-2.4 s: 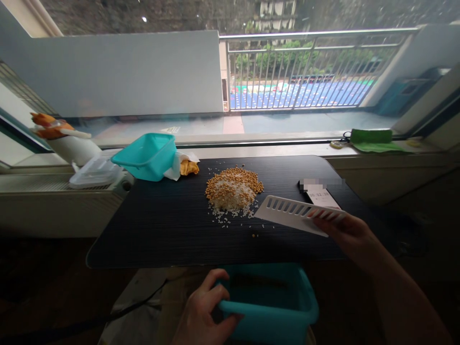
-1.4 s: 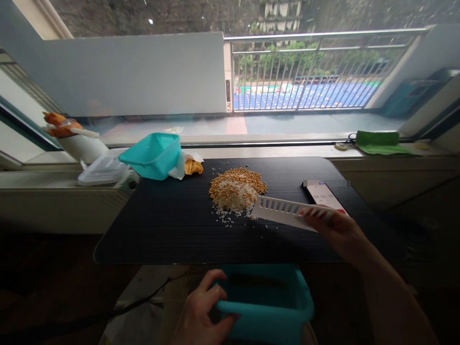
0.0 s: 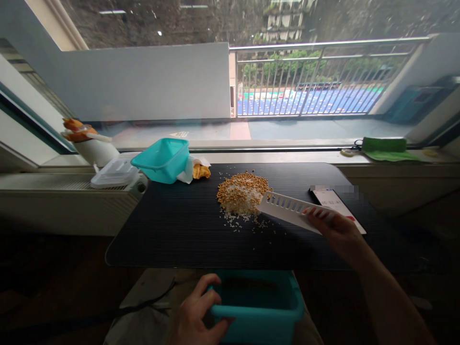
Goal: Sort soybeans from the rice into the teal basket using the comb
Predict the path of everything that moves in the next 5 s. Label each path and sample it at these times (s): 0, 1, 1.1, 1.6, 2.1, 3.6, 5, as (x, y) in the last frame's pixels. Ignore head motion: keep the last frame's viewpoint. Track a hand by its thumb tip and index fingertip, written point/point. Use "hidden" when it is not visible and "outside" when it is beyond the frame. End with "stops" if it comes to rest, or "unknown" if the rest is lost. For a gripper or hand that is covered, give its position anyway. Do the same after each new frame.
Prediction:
white slotted plastic comb: (296, 211) (294, 222) (296, 228) (291, 259) (303, 211) (304, 221) (299, 223)
left hand: (220, 314)/(219, 317) (224, 313)/(223, 316) (223, 313)/(222, 316) (225, 312)/(223, 316) (226, 313)/(225, 316) stops
right hand: (306, 216)/(303, 213) (308, 228)/(302, 226) (310, 231)/(304, 228) (310, 257)/(301, 255) (316, 216)/(312, 214) (319, 225)/(314, 223) (314, 231)/(309, 228)

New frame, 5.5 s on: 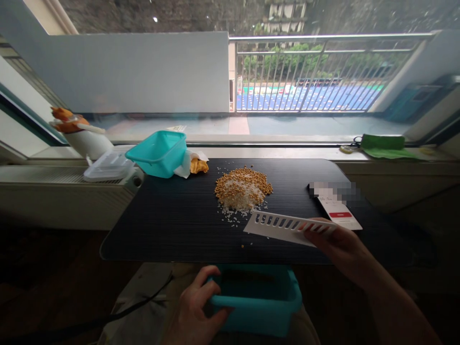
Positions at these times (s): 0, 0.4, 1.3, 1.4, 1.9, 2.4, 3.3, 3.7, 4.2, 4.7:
white slotted plastic comb: (290, 228) (281, 253) (246, 202) (240, 203) (235, 238) (296, 229) (308, 233) (311, 238) (308, 246) (286, 252)
teal plastic basket: (255, 298) (252, 298) (235, 291) (231, 290) (218, 290) (235, 293) (264, 297) (266, 299) (266, 300) (257, 299)
left hand: (219, 304)/(219, 306) (218, 303)/(215, 307) (200, 300)/(200, 300) (197, 298)/(197, 299) (186, 295)/(185, 298) (201, 300)/(201, 302) (230, 302)/(228, 304) (232, 303)/(231, 305) (231, 302)/(230, 306) (224, 303)/(223, 305)
right hand: (305, 233)/(298, 229) (299, 252)/(291, 250) (258, 205)/(256, 207) (253, 206)/(251, 208) (249, 234)/(245, 235) (310, 239)/(303, 231) (323, 245)/(317, 238) (326, 253)/(319, 244) (324, 260)/(316, 250) (306, 263)/(295, 262)

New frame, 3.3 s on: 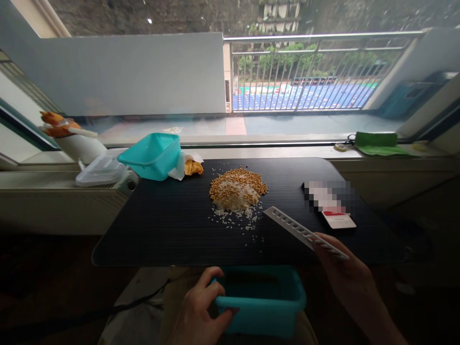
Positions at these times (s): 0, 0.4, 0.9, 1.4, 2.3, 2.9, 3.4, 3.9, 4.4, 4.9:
white slotted plastic comb: (302, 233) (304, 238) (302, 246) (279, 253) (293, 188) (308, 204) (329, 218) (339, 233) (363, 255) (325, 261)
teal plastic basket: (259, 299) (261, 301) (261, 301) (253, 301) (258, 299) (264, 300) (275, 301) (290, 304) (293, 304) (276, 307)
left hand: (225, 305)/(223, 307) (227, 306)/(226, 308) (226, 305)/(224, 309) (219, 306)/(217, 308) (222, 308)/(221, 309) (229, 305)/(227, 309) (240, 305)/(238, 309) (252, 307)/(251, 310) (254, 308)/(252, 313) (239, 310)/(234, 315)
right hand: (316, 244)/(310, 237) (319, 252)/(312, 243) (317, 259)/(309, 249) (298, 264)/(288, 262) (302, 192)/(299, 191) (321, 211)/(318, 207) (340, 228)/(336, 221) (354, 243)/(349, 238) (389, 268)/(374, 260) (345, 260)/(332, 251)

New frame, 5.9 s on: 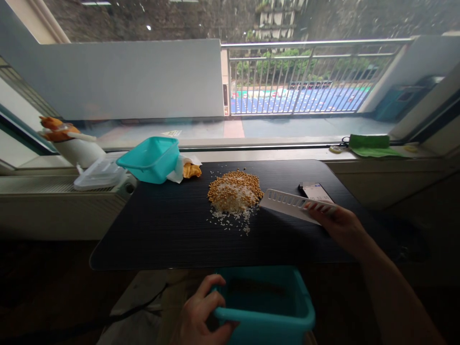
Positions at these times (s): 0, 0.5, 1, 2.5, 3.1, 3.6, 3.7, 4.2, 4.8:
white slotted plastic comb: (298, 205) (302, 218) (282, 251) (302, 243) (322, 237) (296, 208) (301, 208) (312, 232) (272, 227)
teal plastic basket: (264, 306) (263, 306) (255, 306) (266, 307) (275, 306) (269, 305) (269, 304) (270, 305) (254, 304)
left hand: (224, 318)/(223, 321) (225, 316)/(223, 320) (217, 314)/(215, 318) (231, 314)/(228, 317) (237, 315)/(233, 316) (232, 314)/(229, 316) (231, 314)/(229, 315) (232, 314)/(231, 318) (219, 313)/(217, 316)
right hand: (309, 211)/(306, 209) (319, 223)/(313, 221) (300, 245)/(290, 242) (326, 246)/(316, 241) (339, 241)/(329, 236) (310, 211)/(306, 210) (313, 212)/(308, 210) (332, 238)/(323, 234) (287, 231)/(281, 229)

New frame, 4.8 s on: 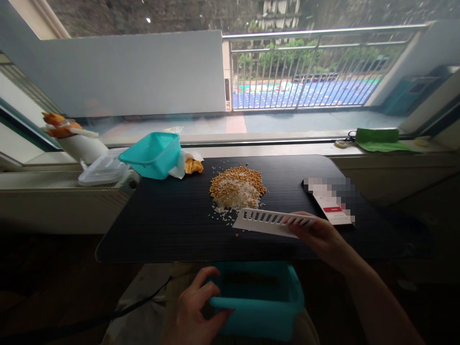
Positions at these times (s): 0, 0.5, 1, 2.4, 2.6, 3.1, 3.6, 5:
white slotted plastic comb: (275, 222) (294, 204) (295, 207) (292, 234) (269, 206) (312, 194) (327, 209) (302, 210)
teal plastic basket: (256, 298) (248, 297) (250, 297) (259, 300) (254, 297) (256, 297) (273, 298) (261, 297)
left hand: (221, 305)/(219, 309) (212, 307)/(210, 310) (214, 306)/(211, 310) (223, 307)/(221, 309) (218, 308)/(216, 309) (220, 309)/(218, 311) (235, 305)/(234, 308) (225, 302)/(223, 306)
right hand: (290, 227)/(283, 225) (307, 212)/(303, 209) (307, 213)/(303, 210) (310, 238)/(301, 234) (281, 212)/(276, 209) (319, 197)/(320, 194) (338, 216)/(336, 212) (318, 218)/(311, 214)

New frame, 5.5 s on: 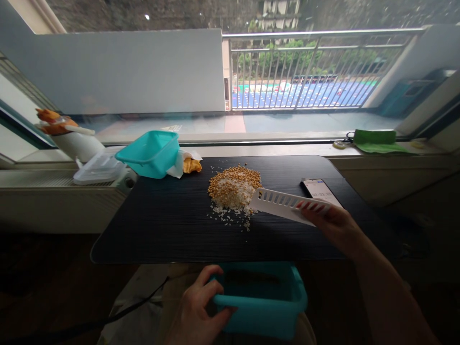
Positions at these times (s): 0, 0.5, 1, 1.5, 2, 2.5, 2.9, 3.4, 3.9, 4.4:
white slotted plastic comb: (289, 206) (296, 212) (301, 225) (304, 224) (296, 212) (303, 233) (313, 223) (296, 186) (312, 205) (356, 241)
teal plastic basket: (259, 297) (260, 298) (262, 299) (265, 298) (267, 299) (267, 298) (271, 299) (266, 298) (272, 298) (309, 304)
left hand: (223, 304)/(222, 306) (225, 303)/(224, 306) (225, 304)/(223, 307) (229, 303)/(227, 306) (230, 305)/(229, 307) (229, 303)/(228, 306) (232, 304)/(231, 306) (229, 305)/(228, 308) (236, 303)/(235, 305) (270, 305)/(267, 305)
right hand: (300, 210)/(295, 207) (309, 218)/(303, 214) (317, 230)/(309, 225) (322, 230)/(313, 226) (308, 216)/(302, 214) (322, 239)/(314, 234) (329, 225)/(321, 222) (306, 189)/(304, 188) (327, 208)/(321, 207) (381, 247)/(369, 242)

